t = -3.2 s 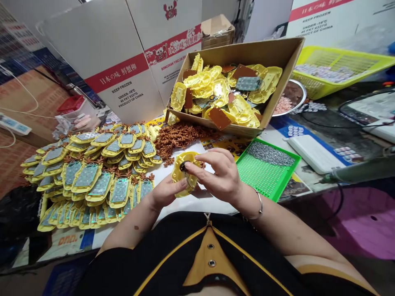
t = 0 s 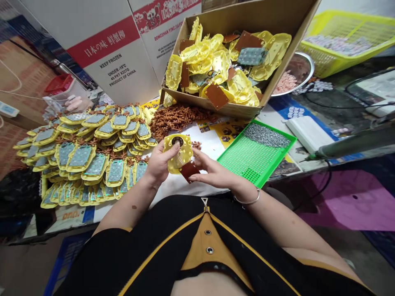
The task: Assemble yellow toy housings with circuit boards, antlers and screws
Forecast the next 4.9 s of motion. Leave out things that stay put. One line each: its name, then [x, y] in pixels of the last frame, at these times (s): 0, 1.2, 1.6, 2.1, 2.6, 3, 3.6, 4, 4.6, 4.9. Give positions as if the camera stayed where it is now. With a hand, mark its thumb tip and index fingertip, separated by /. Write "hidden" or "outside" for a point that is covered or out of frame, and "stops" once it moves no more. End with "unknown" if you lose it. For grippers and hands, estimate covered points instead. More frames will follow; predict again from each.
yellow toy housing: [178, 153] [184, 169] [185, 171] [185, 169] [188, 171] [187, 168] [186, 164] stops
green and brown circuit board with wired speaker: [189, 172] [201, 149] [198, 152] [200, 151] [196, 154] [190, 162] [188, 164] [187, 163] [187, 163] [187, 166]
left hand: [182, 144]/[180, 141] [192, 160]/[188, 158] [192, 163]/[191, 161] [193, 162]/[189, 158] [193, 163]/[192, 161] [188, 162]/[190, 161] [189, 159]/[189, 158] [189, 159]/[188, 156] [181, 158]/[186, 157] [187, 160]/[188, 157]
right hand: [192, 177]/[187, 144] [197, 148]/[195, 136] [198, 153]/[198, 148] [198, 149]/[206, 157] [193, 154]/[194, 154] [198, 165]/[188, 165] [195, 172]/[187, 171] [193, 171]/[188, 169] [192, 170]/[186, 169] [185, 185]/[185, 168]

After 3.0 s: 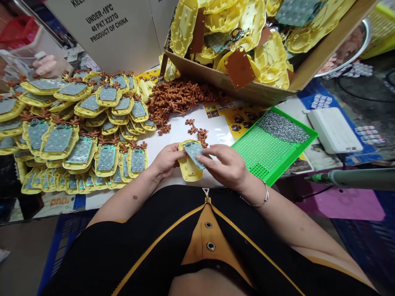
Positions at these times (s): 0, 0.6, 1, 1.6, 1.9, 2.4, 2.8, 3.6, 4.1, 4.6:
yellow toy housing: [190, 161] [190, 157] [191, 156] [190, 156] [189, 158] [191, 159] [197, 159] [196, 160] [196, 161] [219, 174]
green and brown circuit board with wired speaker: [196, 155] [192, 157] [192, 156] [192, 156] [191, 160] [192, 160] [198, 160] [196, 161] [196, 162] [219, 175]
electric screwdriver: [359, 178] [359, 178] [359, 178] [359, 178] [359, 178] [359, 178] [359, 178] [359, 178] [359, 178] outside
left hand: [193, 154]/[194, 152] [195, 152]/[193, 149] [195, 152]/[193, 147] [185, 150]/[190, 148] [192, 152]/[192, 148] [196, 152]/[195, 151] [207, 157]/[202, 144] [203, 159]/[202, 150] [203, 159]/[202, 151] [228, 178]/[226, 167]
right hand: [204, 160]/[193, 158] [200, 166]/[191, 165] [199, 166]/[192, 163] [197, 164]/[190, 163] [187, 181]/[189, 161] [186, 171]/[191, 142] [192, 167]/[198, 142] [199, 158]/[198, 145] [197, 159]/[197, 146] outside

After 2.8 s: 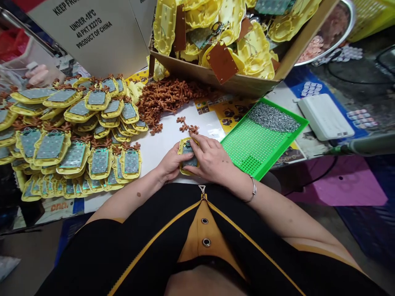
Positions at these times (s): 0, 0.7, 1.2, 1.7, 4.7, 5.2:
yellow toy housing: [188, 156] [188, 158] [188, 158] [211, 170] [217, 172] [217, 172]
green and brown circuit board with wired speaker: [189, 157] [188, 158] [188, 159] [210, 171] [217, 173] [217, 173]
electric screwdriver: [364, 145] [364, 145] [364, 145] outside hidden hidden
left hand: [196, 154]/[192, 141] [194, 155]/[193, 147] [194, 156]/[193, 148] [219, 173]/[217, 162] [226, 174]/[226, 164] [226, 173]/[225, 163]
right hand: [184, 165]/[188, 139] [191, 155]/[190, 143] [189, 156]/[189, 143] outside unknown

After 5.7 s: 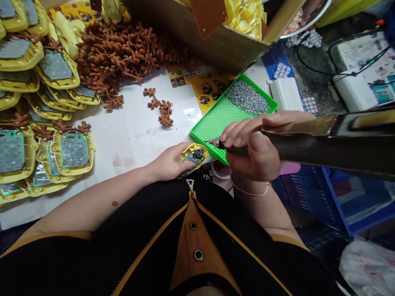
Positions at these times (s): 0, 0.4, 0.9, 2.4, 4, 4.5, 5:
yellow toy housing: [193, 158] [205, 167] [204, 168] [187, 164] [186, 162] [186, 160] [183, 155]
green and brown circuit board with wired speaker: [191, 163] [202, 171] hidden [186, 166] [186, 163] [186, 162] [183, 157]
electric screwdriver: [315, 141] [347, 159] [344, 144] hidden hidden [338, 139] [310, 191]
left hand: [197, 164]/[201, 150] [201, 175]/[217, 161] [194, 174]/[213, 156] [197, 167]/[195, 159] [196, 162]/[194, 155] [195, 159]/[194, 153] [192, 153]/[189, 145]
right hand: [253, 139]/[246, 147] [275, 164]/[297, 150] [288, 151]/[318, 136] unknown

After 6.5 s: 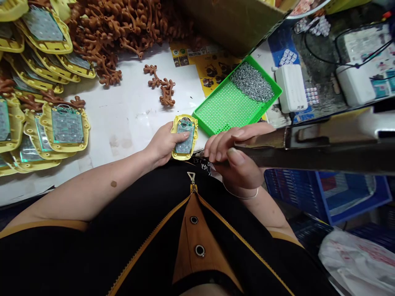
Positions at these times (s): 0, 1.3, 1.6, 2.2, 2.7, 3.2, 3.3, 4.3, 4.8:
yellow toy housing: [185, 137] [184, 137] [185, 137] [142, 134] [130, 134] [129, 135] [128, 135] [145, 165] [144, 159]
green and brown circuit board with wired speaker: [184, 140] [184, 138] [185, 139] [142, 136] [131, 136] [129, 138] [129, 138] [144, 168] [145, 162]
electric screwdriver: [302, 146] [301, 147] [301, 148] [339, 66] stops
brown plastic antler: [167, 94] [167, 94] [167, 94] [167, 94] [164, 69] [162, 79] [159, 86] [149, 122] [163, 112]
left hand: [194, 135]/[190, 127] [193, 135]/[191, 127] [193, 135]/[191, 127] [150, 130]/[149, 120] [135, 129]/[138, 122] [133, 130]/[135, 121] [133, 130]/[135, 121] [151, 166]/[152, 146] [156, 159]/[153, 142]
right hand: [223, 156]/[234, 145] [212, 155]/[222, 146] [212, 154]/[220, 147] unknown

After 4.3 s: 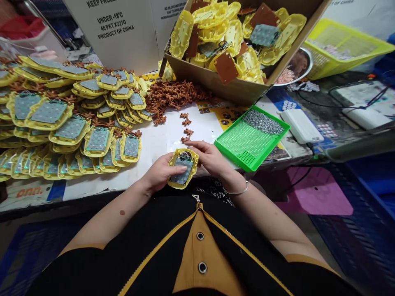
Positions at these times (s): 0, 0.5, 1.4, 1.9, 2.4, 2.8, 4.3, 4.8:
yellow toy housing: [183, 169] [182, 165] [184, 174] [187, 177] [188, 178] [187, 179] hidden hidden
green and brown circuit board with wired speaker: [182, 171] [182, 167] [184, 175] [187, 179] [188, 179] [187, 180] hidden hidden
brown plastic antler: [186, 141] [198, 134] [191, 149] [199, 158] [199, 156] [196, 160] hidden hidden
left hand: [189, 167]/[188, 157] [192, 164]/[188, 155] [194, 173]/[193, 165] [198, 179]/[196, 171] [199, 180]/[196, 171] [198, 180]/[194, 173] unknown
right hand: [187, 147]/[184, 145] [203, 143]/[203, 140] [199, 153]/[194, 146] [195, 161]/[196, 157] [195, 160]/[196, 157] [194, 160]/[193, 159] [174, 139]/[173, 145] [204, 96]/[205, 89]

